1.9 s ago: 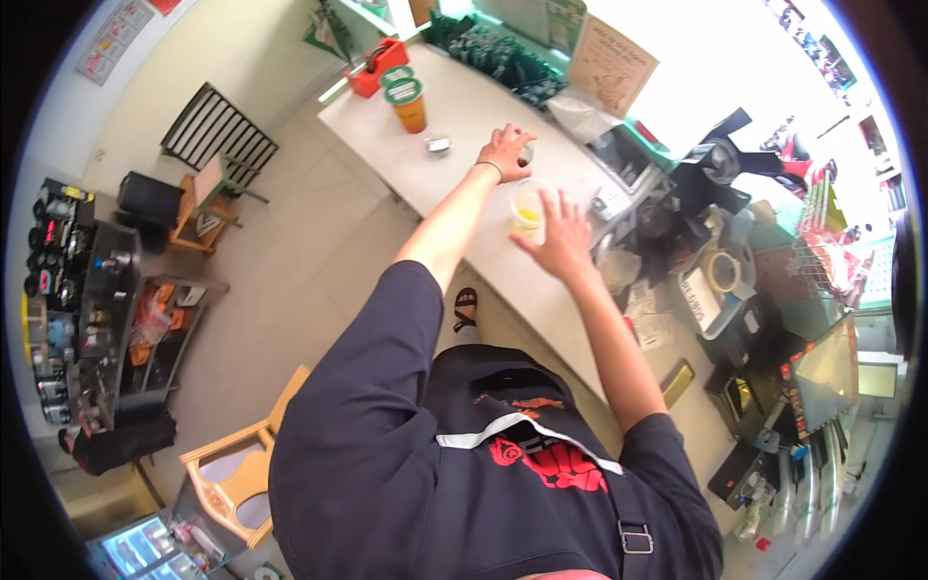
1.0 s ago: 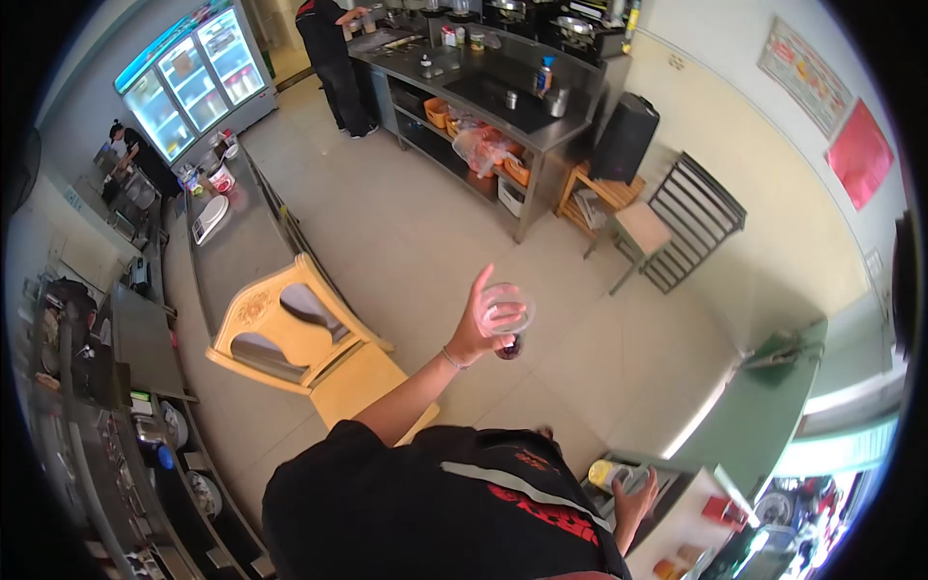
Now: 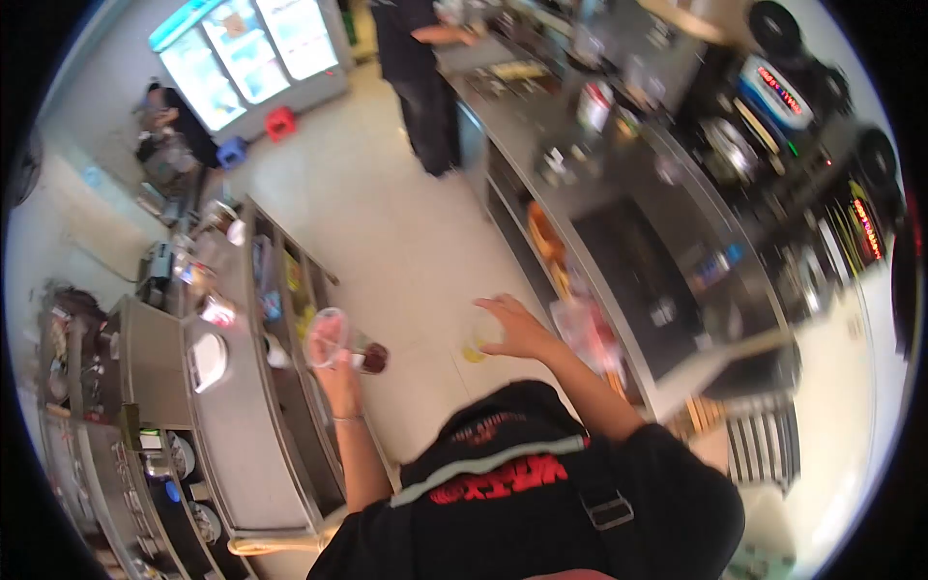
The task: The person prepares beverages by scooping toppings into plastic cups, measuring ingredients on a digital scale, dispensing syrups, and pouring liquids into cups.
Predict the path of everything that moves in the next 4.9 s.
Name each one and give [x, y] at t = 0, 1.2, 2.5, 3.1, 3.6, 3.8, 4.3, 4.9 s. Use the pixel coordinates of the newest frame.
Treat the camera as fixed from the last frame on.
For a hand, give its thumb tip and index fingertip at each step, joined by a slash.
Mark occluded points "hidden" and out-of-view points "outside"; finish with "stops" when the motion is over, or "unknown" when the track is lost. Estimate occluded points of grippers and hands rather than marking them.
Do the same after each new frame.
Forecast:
clear plastic cup with dark red topping: [345, 345] [451, 20] [491, 11] [497, 67] [496, 100] stops
clear plastic cup with yellow topping: [480, 341] [521, 133] stops
large clear measuring jug: [586, 48] [570, 33] [587, 14] [586, 12] [587, 13] [584, 10] [543, 4] outside
left hand: [347, 348]/[320, 318] [452, 17]/[461, 19] [496, 20]/[492, 7] [502, 76]/[502, 64] [493, 111]/[495, 94] [474, 109]/[479, 97] outside outside
right hand: [487, 354]/[479, 308] [572, 38]/[587, 45] [593, 1]/[596, 9] [595, 2]/[599, 11] [597, 3]/[602, 12] outside/[598, 7] [559, 3]/[556, 7] [527, 1]/[527, 7]

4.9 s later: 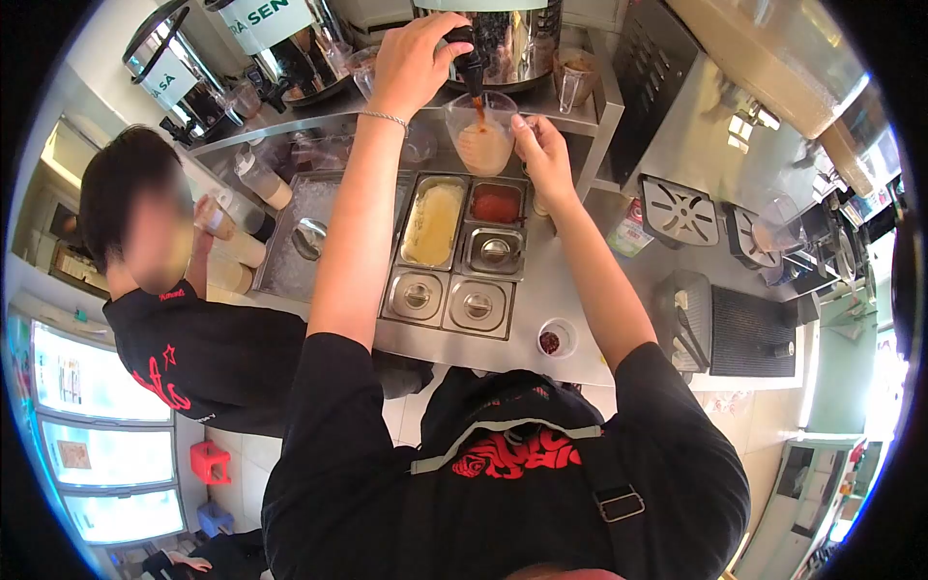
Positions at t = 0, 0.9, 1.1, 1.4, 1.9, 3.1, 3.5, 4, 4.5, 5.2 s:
clear plastic cup with dark red topping: [554, 339] [554, 339] [554, 338] [559, 332] [606, 314] [549, 216] [383, 225] [253, 300] [256, 298] [309, 249]
large clear measuring jug: [483, 135] [500, 155] [546, 204] [602, 295] [642, 290] [697, 203] stops
metal ice scoop: [310, 238] [310, 238] [310, 238] [310, 238] [310, 238] [310, 238] [310, 238] [330, 258] [319, 262] [309, 221]
left hand: [472, 43]/[464, 20] [505, 335]/[504, 317] [542, 362]/[538, 315] [564, 353]/[565, 312] [608, 341]/[608, 283] [569, 216]/[532, 161] [375, 218]/[363, 186] [267, 309]/[242, 277] [264, 299]/[240, 284] [314, 255]/[292, 230]
right hand: [513, 121]/[514, 137] [541, 146]/[539, 159] [587, 202]/[583, 210] [630, 296]/[639, 292] [644, 329]/[650, 307] [778, 236]/[774, 224] [569, 274]/[553, 273] [348, 272]/[362, 278] [337, 256]/[340, 255] [334, 205]/[339, 203]

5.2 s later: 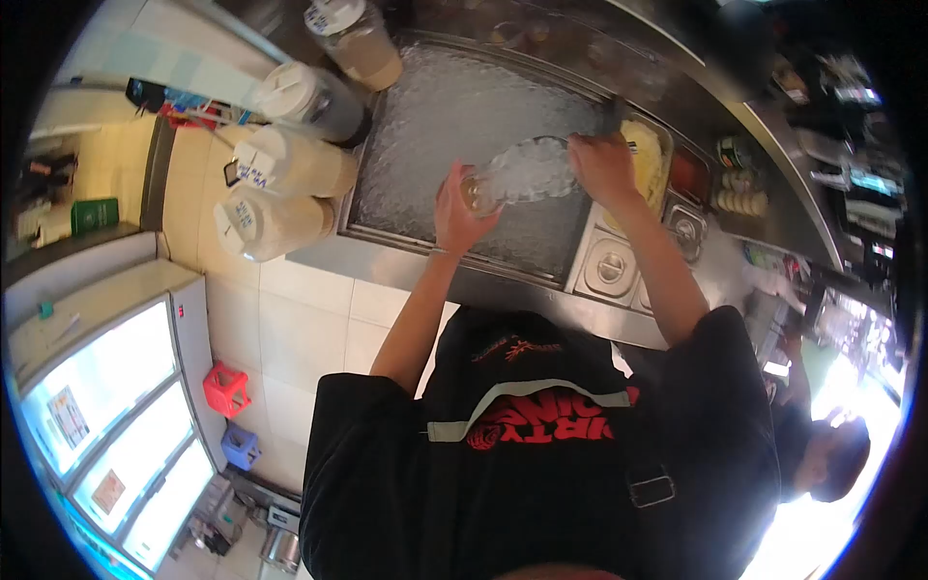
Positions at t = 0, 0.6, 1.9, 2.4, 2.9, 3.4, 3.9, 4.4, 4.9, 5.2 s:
clear plastic cup with dark red topping: [480, 190] [471, 193] [753, 284] stops
clear plastic cup with yellow topping: [736, 347] [736, 347] [736, 347] [736, 347] [734, 365] [778, 301] [831, 253] [854, 319] [877, 358] hidden
metal ice scoop: [531, 170] [554, 188] hidden hidden [490, 194] stops
left hand: [498, 208]/[460, 160] [492, 213]/[454, 161] [750, 299]/[772, 280] [757, 314]/[780, 288] [705, 377]/[734, 340] [737, 335]/[771, 218] [785, 303]/[789, 91] [819, 327]/[853, 214] [838, 353]/[882, 272] unknown
right hand: [574, 151]/[576, 146] [579, 208]/[581, 200] [618, 438]/[617, 433] [730, 368]/[749, 359] [736, 358]/[758, 336] [845, 255]/[853, 239] [867, 297]/[866, 300] [867, 272]/[868, 277] [868, 293]/[869, 291] [866, 267]/[864, 269]

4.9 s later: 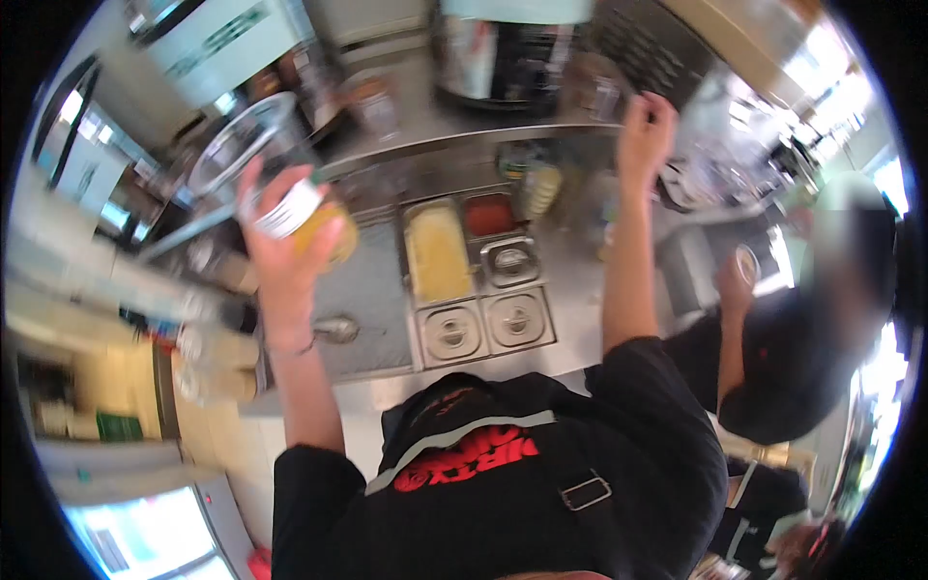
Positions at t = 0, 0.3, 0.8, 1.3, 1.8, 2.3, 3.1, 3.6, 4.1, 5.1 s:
clear plastic cup with yellow topping: [278, 186] [414, 86] [503, 72] [502, 76] [501, 80] [500, 83] [440, 175] [543, 222] [491, 235] [272, 409]
small tea-stained measuring jug: [592, 87] [599, 83] [544, 142] [532, 138] [531, 138] [534, 137] [538, 144] [561, 179] [594, 144] hidden
left hand: [341, 221]/[272, 159] [443, 140]/[428, 59] [501, 98]/[518, 28] unknown
right hand: [636, 98]/[647, 95] [598, 88]/[618, 92] [576, 142]/[573, 140] [565, 134]/[560, 131] [565, 133]/[559, 130] [570, 129]/[562, 127] [579, 136]/[570, 135] [595, 212]/[576, 197] [638, 169]/[639, 159] [218, 325]/[209, 283]

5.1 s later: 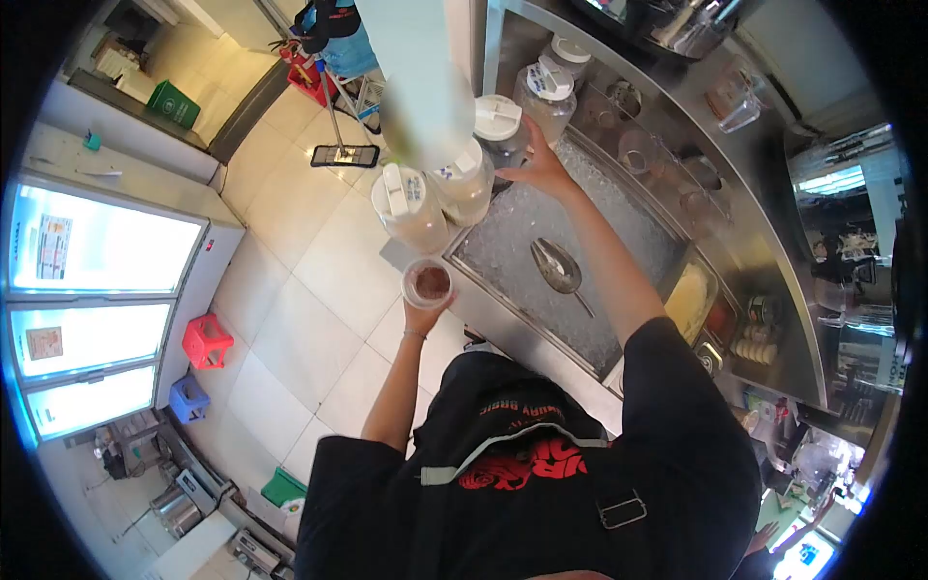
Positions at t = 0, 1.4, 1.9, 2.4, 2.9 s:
dark syrup bottle with white lid: [500, 130] [759, 427] [744, 407] [740, 397] [670, 348]
tiny clear measuring cup: hidden hidden [698, 206] [700, 217] [608, 292]
left hand: [456, 291]/[430, 266] [685, 364]/[676, 342] [701, 194]/[704, 195] [688, 214]/[696, 210] [594, 307]/[589, 294]
right hand: [497, 173]/[524, 115] [637, 402]/[685, 369] [650, 410]/[701, 393] [659, 409]/[708, 396] [644, 373]/[669, 311]

